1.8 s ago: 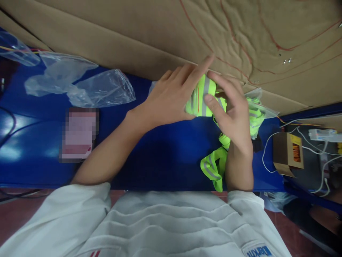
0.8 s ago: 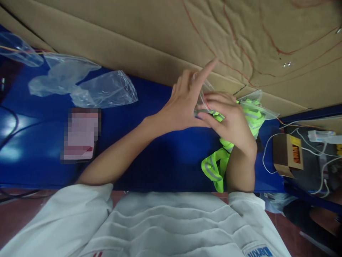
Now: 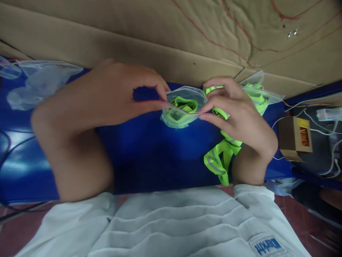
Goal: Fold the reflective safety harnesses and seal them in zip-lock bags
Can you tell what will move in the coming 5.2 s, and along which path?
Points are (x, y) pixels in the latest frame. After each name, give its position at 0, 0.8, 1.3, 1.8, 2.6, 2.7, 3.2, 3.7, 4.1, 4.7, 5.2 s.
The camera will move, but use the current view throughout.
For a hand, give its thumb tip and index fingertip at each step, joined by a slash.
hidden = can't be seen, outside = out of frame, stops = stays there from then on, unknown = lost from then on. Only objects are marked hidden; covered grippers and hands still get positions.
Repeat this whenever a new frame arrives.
clear zip-lock bag: (182, 107) (176, 109) (175, 108) (177, 111) (177, 114) (176, 114) (176, 114) (174, 111) (178, 114) (173, 112) (169, 109)
folded neon reflective harness: (180, 113) (175, 114) (173, 113) (174, 115) (174, 117) (174, 117) (175, 118) (174, 114) (178, 117) (173, 116) (170, 113)
left hand: (171, 104)/(167, 104) (166, 91)/(169, 98) (166, 94)/(168, 97) (182, 97)/(180, 100) (181, 101)/(181, 106) (181, 102)/(182, 106) (184, 100)/(185, 105) (179, 96)/(178, 98) (178, 97)/(181, 103) (172, 97)/(177, 99) (165, 89)/(166, 90)
right hand: (205, 115)/(201, 115) (199, 107)/(201, 107) (200, 105)/(201, 105) (198, 107)/(199, 106) (195, 106)/(195, 108) (194, 106)/(194, 109) (191, 104)/(190, 108) (194, 105)/(193, 109) (192, 105)/(189, 108) (181, 105)/(184, 104) (171, 99)/(174, 100)

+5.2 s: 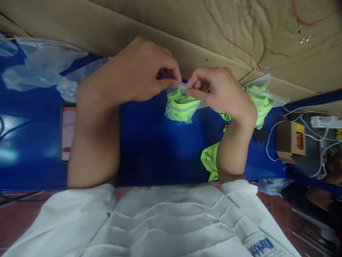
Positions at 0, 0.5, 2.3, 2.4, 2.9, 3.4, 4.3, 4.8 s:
clear zip-lock bag: (183, 101) (189, 102) (150, 55) (150, 55) (132, 41) stops
folded neon reflective harness: (182, 106) (188, 105) (154, 79) (154, 79) (135, 54) stops
neon reflective harness with black buckle: (212, 157) (212, 157) (212, 157) (212, 157) (215, 151) (198, 115) (196, 98) (210, 92)
left hand: (182, 80)/(179, 83) (182, 84)/(182, 86) (168, 66)/(167, 65) (169, 68)/(168, 67) (189, 100)/(193, 94) (218, 101)/(213, 87) (227, 74)/(216, 50) (227, 97)/(229, 19)
right hand: (186, 91)/(188, 93) (196, 90)/(196, 94) (270, 132)/(262, 122) (259, 136)/(252, 127) (217, 140)/(224, 123) unknown

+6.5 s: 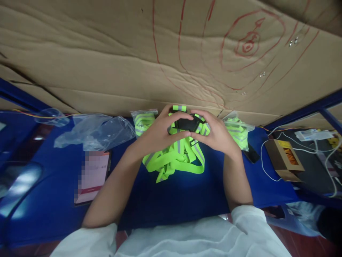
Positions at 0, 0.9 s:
left hand: (189, 134)/(192, 118) (185, 139)/(189, 123)

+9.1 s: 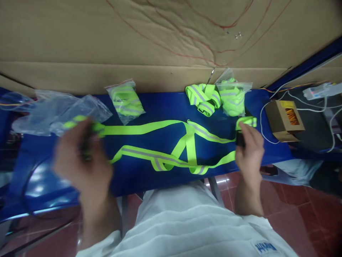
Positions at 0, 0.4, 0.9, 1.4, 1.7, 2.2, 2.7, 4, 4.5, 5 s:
neon reflective harness with black buckle: (179, 146) (180, 149) (178, 152) (177, 146) (174, 128) (161, 106) (165, 110) (160, 105) (161, 105) (170, 110)
left hand: (108, 138)/(99, 117) (169, 142)/(183, 128) (173, 144)/(188, 129) (179, 135)/(166, 106) (173, 92)/(178, 81) (135, 32)/(148, 45) (155, 67)/(164, 60) (146, 66)/(166, 88) (146, 62)/(170, 68) (183, 88)/(179, 79)
right hand: (241, 142)/(240, 122) (199, 142)/(186, 122) (193, 140)/(179, 124) (179, 133)/(184, 98) (178, 64)/(184, 7) (181, 61)/(165, 70) (175, 79)/(171, 62) (173, 87)/(172, 63) (176, 85)/(174, 74) (177, 68)/(177, 64)

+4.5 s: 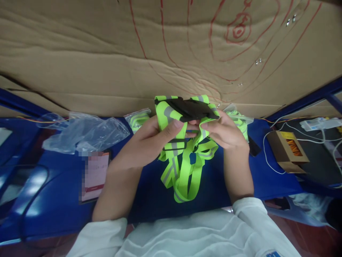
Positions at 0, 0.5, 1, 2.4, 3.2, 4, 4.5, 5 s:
neon reflective harness with black buckle: (187, 143) (190, 144) (191, 146) (195, 143) (196, 142) (187, 146) (192, 136) (186, 143)
left hand: (188, 122)/(198, 119) (204, 130)/(198, 119) (202, 133)/(199, 116) (209, 149)/(214, 133) (209, 145)/(214, 146) (200, 148)/(198, 150) (202, 141)/(208, 145) (204, 138)/(201, 141)
right hand: (198, 127)/(195, 117) (200, 115)/(198, 110) (194, 135)/(193, 122) (203, 119)/(197, 106) unknown

